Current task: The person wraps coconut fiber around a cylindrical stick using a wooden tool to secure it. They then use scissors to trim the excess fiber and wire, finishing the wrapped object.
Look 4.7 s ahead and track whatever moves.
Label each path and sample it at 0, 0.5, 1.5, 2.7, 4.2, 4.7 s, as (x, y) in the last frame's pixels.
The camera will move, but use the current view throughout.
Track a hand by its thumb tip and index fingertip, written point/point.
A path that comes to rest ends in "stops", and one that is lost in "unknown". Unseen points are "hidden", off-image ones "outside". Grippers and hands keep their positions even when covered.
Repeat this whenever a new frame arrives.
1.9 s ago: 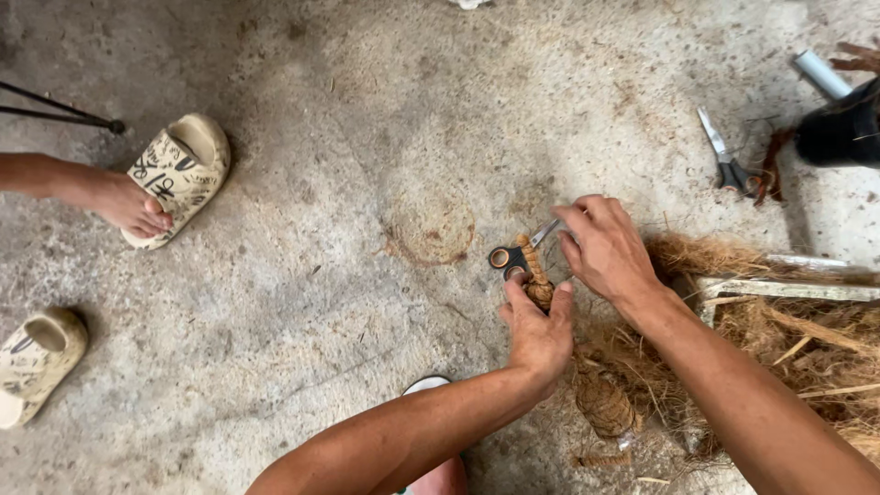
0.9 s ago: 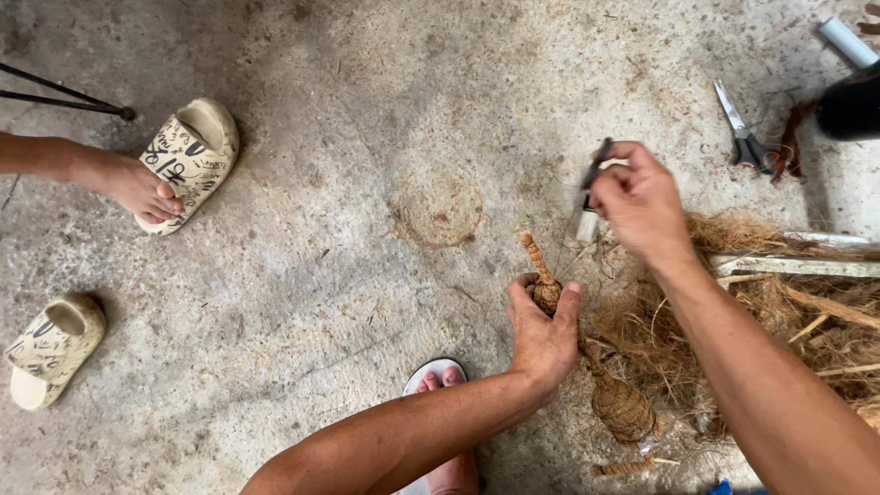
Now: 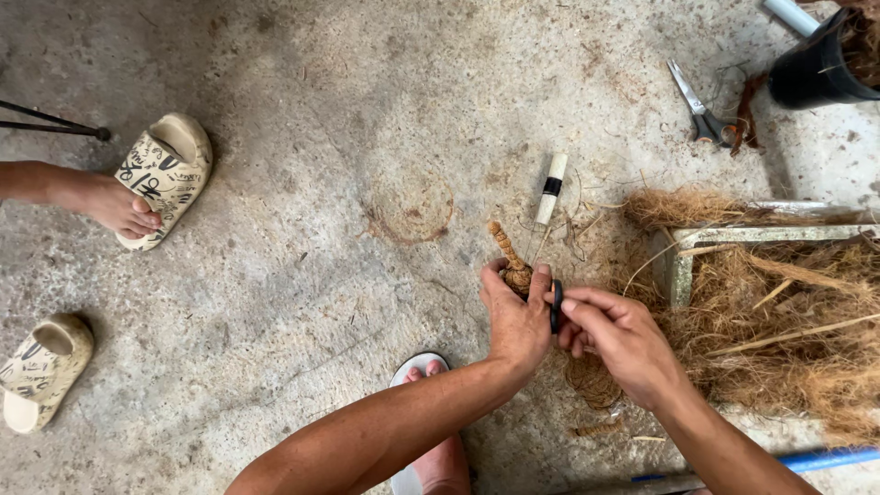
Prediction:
coconut fiber wrapped stick with two bulges: (550, 319) (551, 318) (555, 320) (553, 319) (511, 250) (482, 238)
small scissors with black and orange handles: (557, 302) (559, 283) (578, 282) (598, 247) (709, 308) (612, 297)
left hand: (542, 265)/(501, 262) (545, 267)/(504, 258) (553, 271)/(509, 261) (551, 269)/(510, 259) (514, 164)/(541, 166) (438, 124)/(521, 99)
right hand: (574, 311)/(553, 309) (583, 299)/(571, 304) (585, 296)/(574, 306) (589, 275)/(583, 270) (646, 326)/(656, 286) (589, 318)/(585, 303)

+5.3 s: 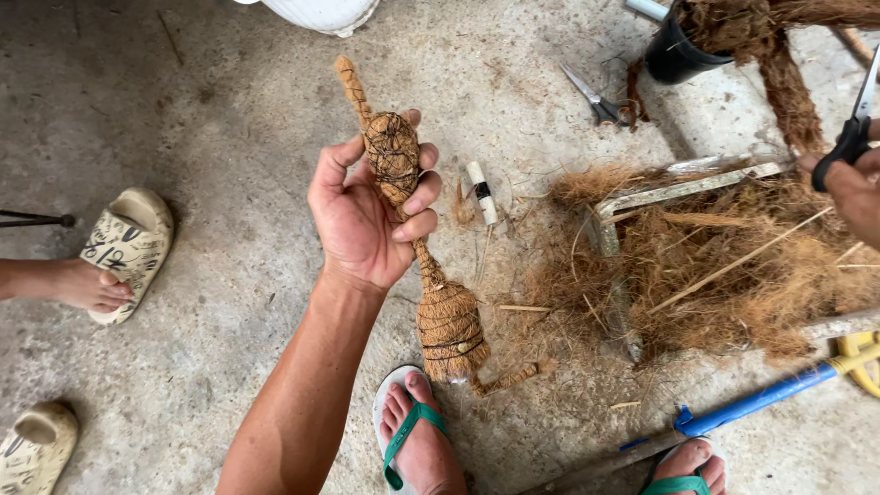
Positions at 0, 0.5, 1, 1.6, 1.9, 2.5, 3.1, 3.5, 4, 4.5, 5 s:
coconut fiber wrapped stick with two bulges: (411, 227) (408, 223) (392, 210) (384, 209) (346, 154) (383, 191) (460, 220) (506, 228) (718, 130) outside outside
small scissors with black and orange handles: (853, 131) (558, 285) (744, 213) (717, 259) (703, 283) (463, 313) stops
left hand: (355, 140)/(416, 116) (342, 129)/(400, 110) (320, 133)/(362, 127) (313, 130)/(358, 122) (258, 49)/(297, 62) (361, 110)/(390, 70) (483, 161)/(495, 140) (554, 211)/(542, 168) (831, 50)/(726, 2) outside (844, 295)/(799, 209)
right hand: (785, 163)/(815, 150) (557, 307)/(543, 303) (726, 252)/(717, 230) unknown

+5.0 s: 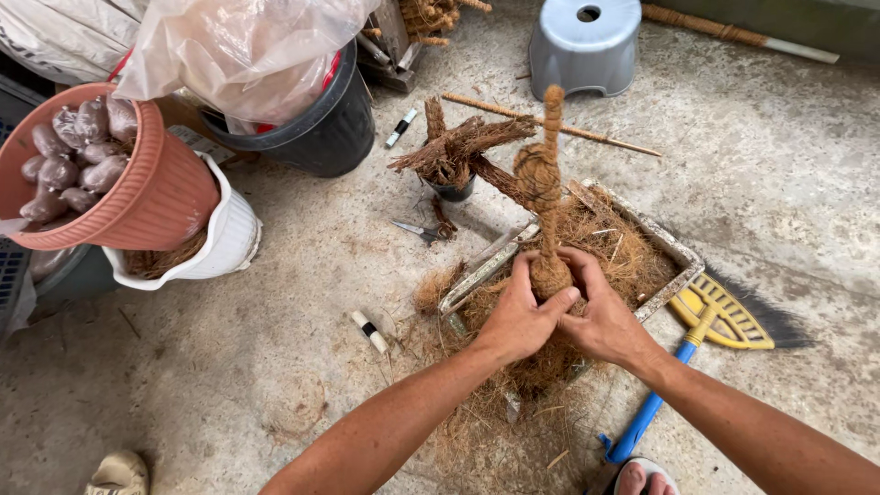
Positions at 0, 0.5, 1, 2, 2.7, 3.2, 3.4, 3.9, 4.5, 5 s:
coconut fiber wrapped stick with two bulges: (547, 206) (547, 203) (553, 217) (569, 234) (558, 235) (540, 201) (542, 193) (536, 195) (519, 205) (486, 205)
left hand: (572, 293)/(536, 252) (572, 300)/(544, 243) (567, 294)/(541, 250) (565, 272)/(564, 250) (561, 265)/(563, 260) (545, 237)/(557, 227) (545, 225)/(557, 209) (550, 236)/(549, 216) (545, 225)/(543, 230) (525, 221)/(533, 211)
right hand: (547, 310)/(561, 251) (559, 297)/(558, 250) (563, 301)/(565, 244) (565, 256)/(558, 256) (564, 253)/(561, 245) (562, 258)/(571, 210) (538, 288)/(556, 209) (553, 276)/(567, 223) (561, 248)/(559, 237) (550, 262)/(561, 218)

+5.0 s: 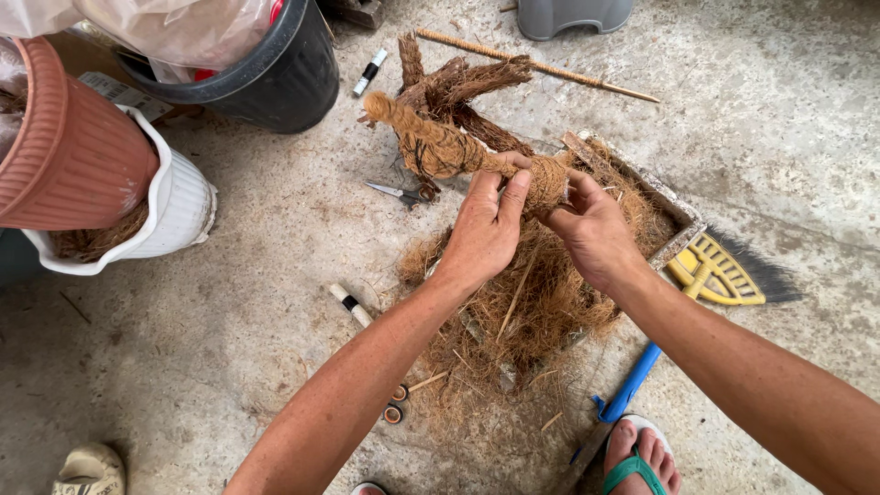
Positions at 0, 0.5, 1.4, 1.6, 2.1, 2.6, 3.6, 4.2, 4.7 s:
coconut fiber wrapped stick with two bulges: (474, 158) (466, 146) (463, 134) (493, 132) (589, 177) (560, 183) (513, 216) (535, 161) hidden
left hand: (523, 176)/(530, 164) (514, 167)/(519, 166) (507, 161)/(515, 160) (527, 175)/(533, 165) (572, 226)/(571, 192) (569, 264)/(525, 183) (529, 261)/(508, 221) (537, 245)/(502, 181) (425, 220)/(421, 183)
right hand: (547, 221)/(557, 171) (557, 215)/(567, 180) (565, 207)/(573, 175) (561, 224)/(562, 186) (542, 258)/(549, 225) (539, 257)/(547, 222) (517, 260)/(516, 229) (522, 243)/(517, 211) (475, 207)/(471, 195)

